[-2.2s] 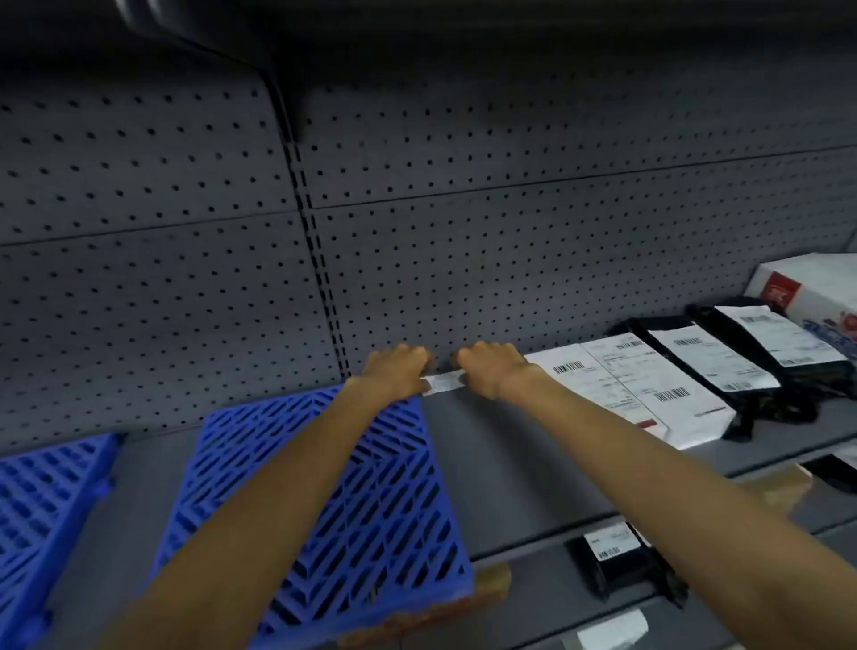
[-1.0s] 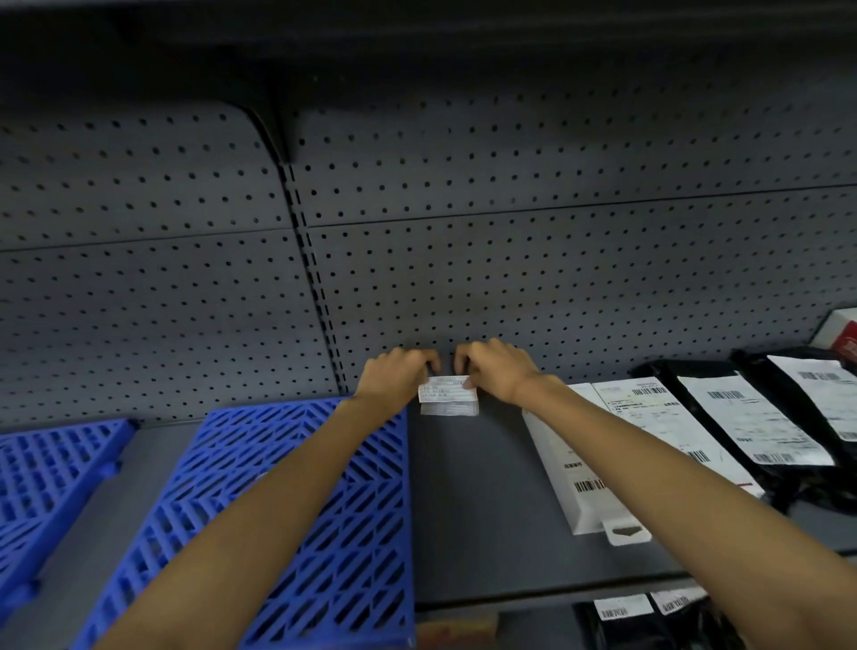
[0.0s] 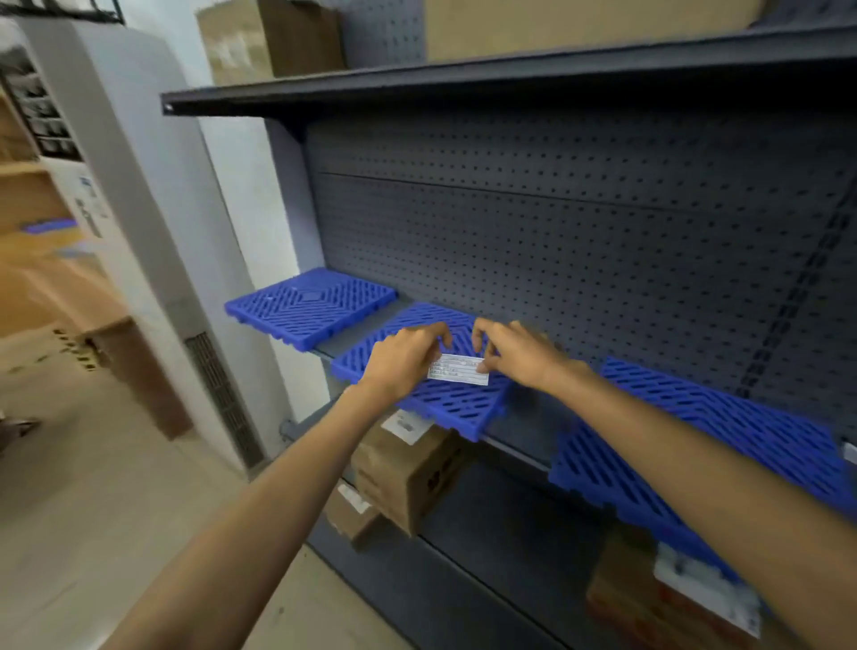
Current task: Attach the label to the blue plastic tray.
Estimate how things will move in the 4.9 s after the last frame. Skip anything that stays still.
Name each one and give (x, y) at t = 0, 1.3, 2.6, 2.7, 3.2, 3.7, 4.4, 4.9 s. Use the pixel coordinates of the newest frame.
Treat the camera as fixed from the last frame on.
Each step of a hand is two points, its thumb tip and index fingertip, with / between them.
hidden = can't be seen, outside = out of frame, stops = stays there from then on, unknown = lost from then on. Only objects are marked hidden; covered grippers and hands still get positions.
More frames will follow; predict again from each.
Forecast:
small white paper label: (458, 370) (258, 283) (269, 316) stops
left hand: (430, 349)/(444, 341) (243, 266)/(246, 274) (273, 299)/(276, 291) (276, 296)/(277, 291) (349, 319)/(360, 315) (541, 419)/(548, 423) outside outside
right hand: (482, 369)/(482, 350) (275, 286)/(276, 277) (282, 308)/(291, 310) (288, 308)/(296, 310) (379, 342)/(394, 334) (627, 513)/(645, 507) outside outside

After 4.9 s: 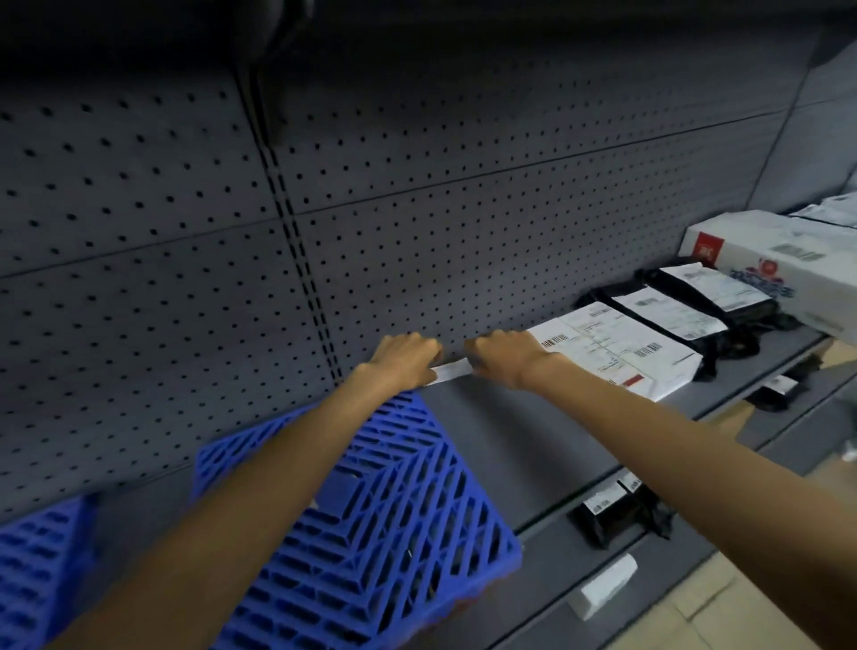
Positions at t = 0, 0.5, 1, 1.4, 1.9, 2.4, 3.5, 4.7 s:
small white paper label: (451, 370) (444, 371) (450, 372) (455, 366) (433, 352) (230, 516) outside outside
left hand: (431, 368)/(431, 359) (433, 370)/(423, 356) (443, 374)/(441, 357) (437, 359)/(434, 353) (415, 353)/(412, 343) (193, 530)/(177, 515) outside outside
right hand: (477, 362)/(475, 350) (462, 359)/(453, 352) (463, 373)/(455, 354) (469, 354)/(466, 348) (445, 344)/(444, 333) (252, 487)/(246, 479) outside outside

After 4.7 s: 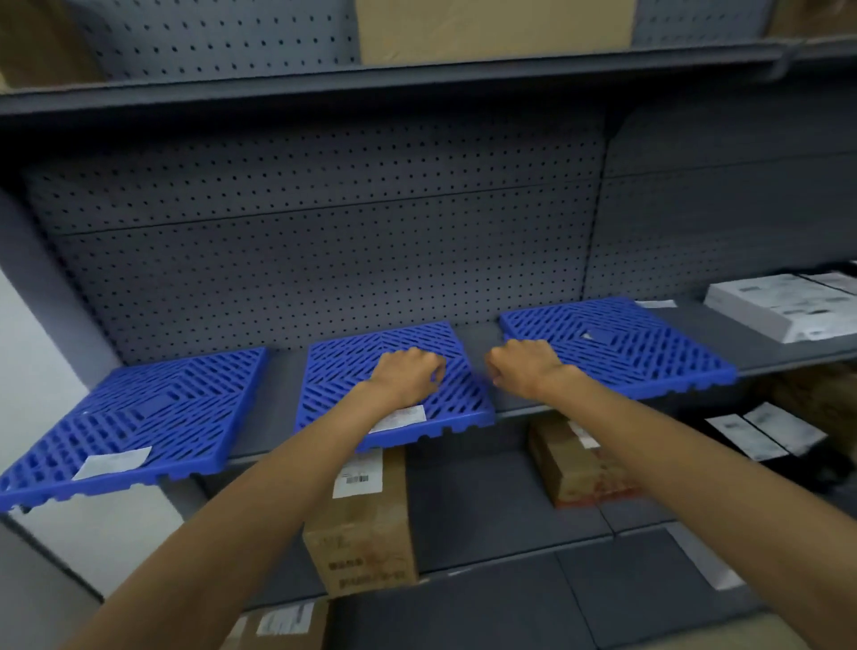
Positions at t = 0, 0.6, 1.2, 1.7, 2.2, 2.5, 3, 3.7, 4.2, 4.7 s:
small white paper label: (656, 304) (656, 304) (656, 304) (656, 304) (660, 309) (670, 301) (680, 296) (656, 359) (639, 370) (644, 377)
left hand: (432, 376)/(435, 375) (618, 328)/(617, 330) (696, 305)/(697, 298) (656, 293)/(653, 290) (656, 304)/(656, 292) (666, 295)/(661, 292) (670, 291)/(662, 289) (639, 350)/(637, 350) (622, 365)/(619, 364) (620, 367)/(616, 356)
right hand: (498, 369)/(499, 363) (724, 330)/(714, 331) (772, 300)/(763, 299) (686, 295)/(682, 292) (676, 307)/(666, 297) (687, 300)/(680, 293) (691, 284)/(691, 287) (665, 349)/(670, 347) (654, 365)/(646, 359) (662, 367)/(661, 355)

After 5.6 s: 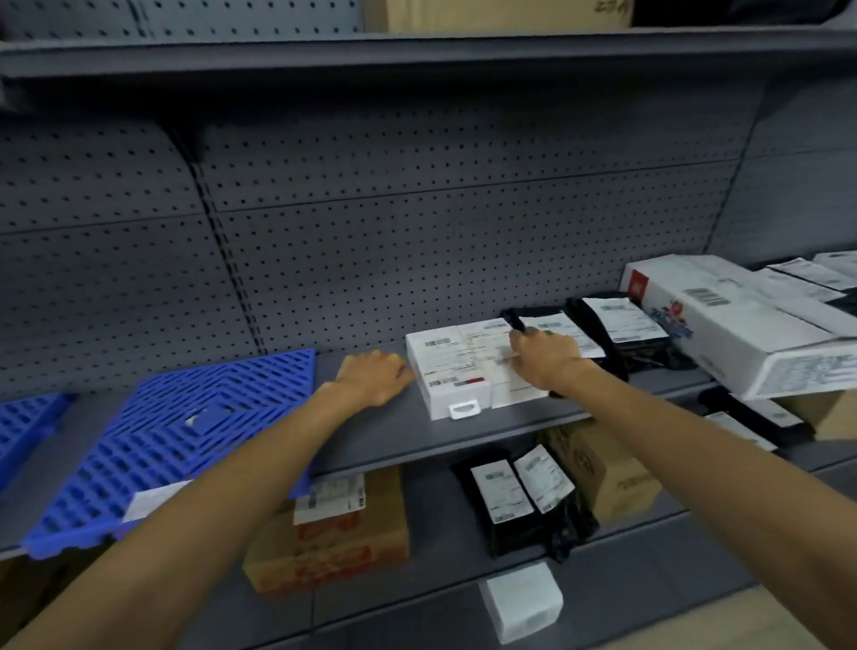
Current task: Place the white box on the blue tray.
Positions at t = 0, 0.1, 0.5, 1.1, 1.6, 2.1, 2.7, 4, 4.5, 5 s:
white box with hang tab: (446, 371) (446, 371) (445, 369) (391, 334) outside hidden outside outside outside hidden
white box with shipping label: (502, 362) (502, 362) (504, 359) (451, 311) (114, 374) outside outside outside outside hidden
left hand: (414, 366)/(390, 380) (435, 357)/(407, 379) (437, 355)/(409, 362) (375, 333)/(356, 323) outside unknown
right hand: (515, 353)/(517, 335) (518, 353)/(532, 335) (501, 344)/(520, 340) (456, 306)/(463, 297) (135, 363)/(152, 337) outside outside outside outside outside

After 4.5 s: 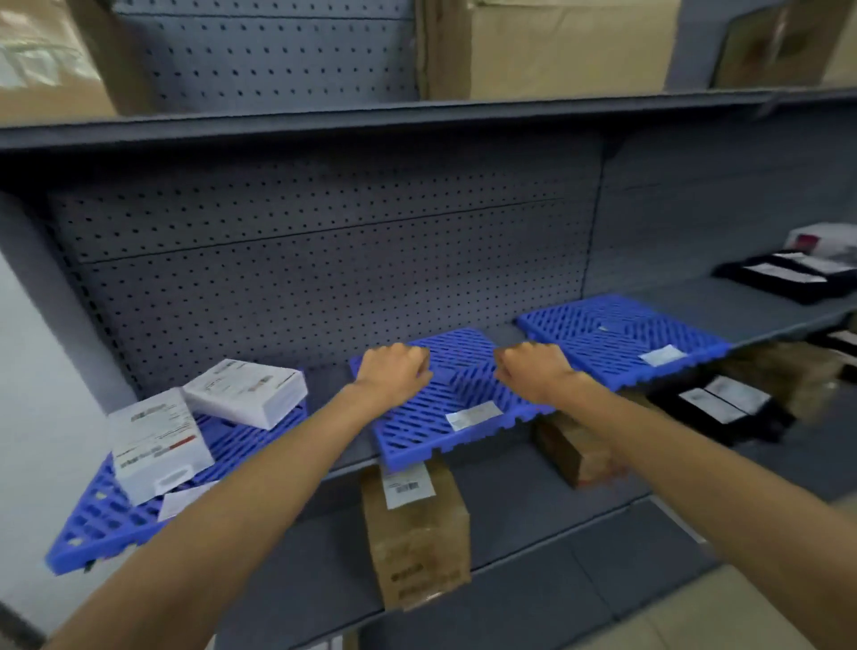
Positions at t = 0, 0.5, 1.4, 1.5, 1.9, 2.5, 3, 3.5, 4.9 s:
white box with shipping label: hidden hidden hidden hidden (810, 368) (810, 368) (810, 368) (810, 368) outside
white box with hang tab: hidden hidden hidden hidden (816, 367) (816, 367) (816, 367) (816, 367) outside
left hand: (428, 366)/(418, 366) (812, 380)/(796, 378) outside outside outside outside outside outside outside
right hand: (502, 360)/(508, 362) outside outside outside outside outside outside outside outside

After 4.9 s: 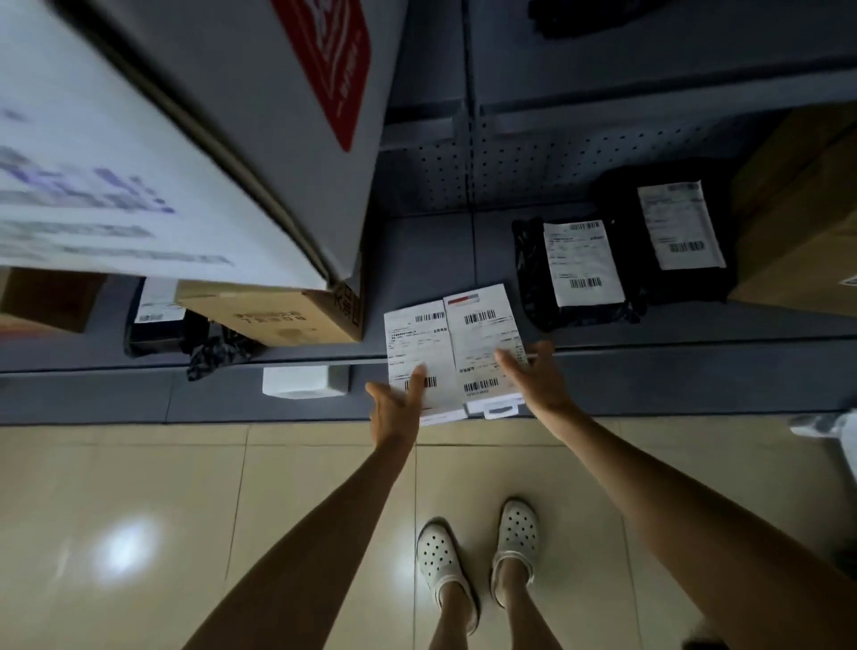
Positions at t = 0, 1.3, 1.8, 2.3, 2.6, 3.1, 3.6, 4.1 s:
white box with shipping label: (423, 362) outside outside outside outside outside outside outside
white box with hang tab: (487, 348) outside outside outside outside outside outside outside
left hand: (426, 366)/(398, 390) outside outside outside outside outside outside outside
right hand: (494, 355)/(519, 359) outside outside outside outside outside outside outside

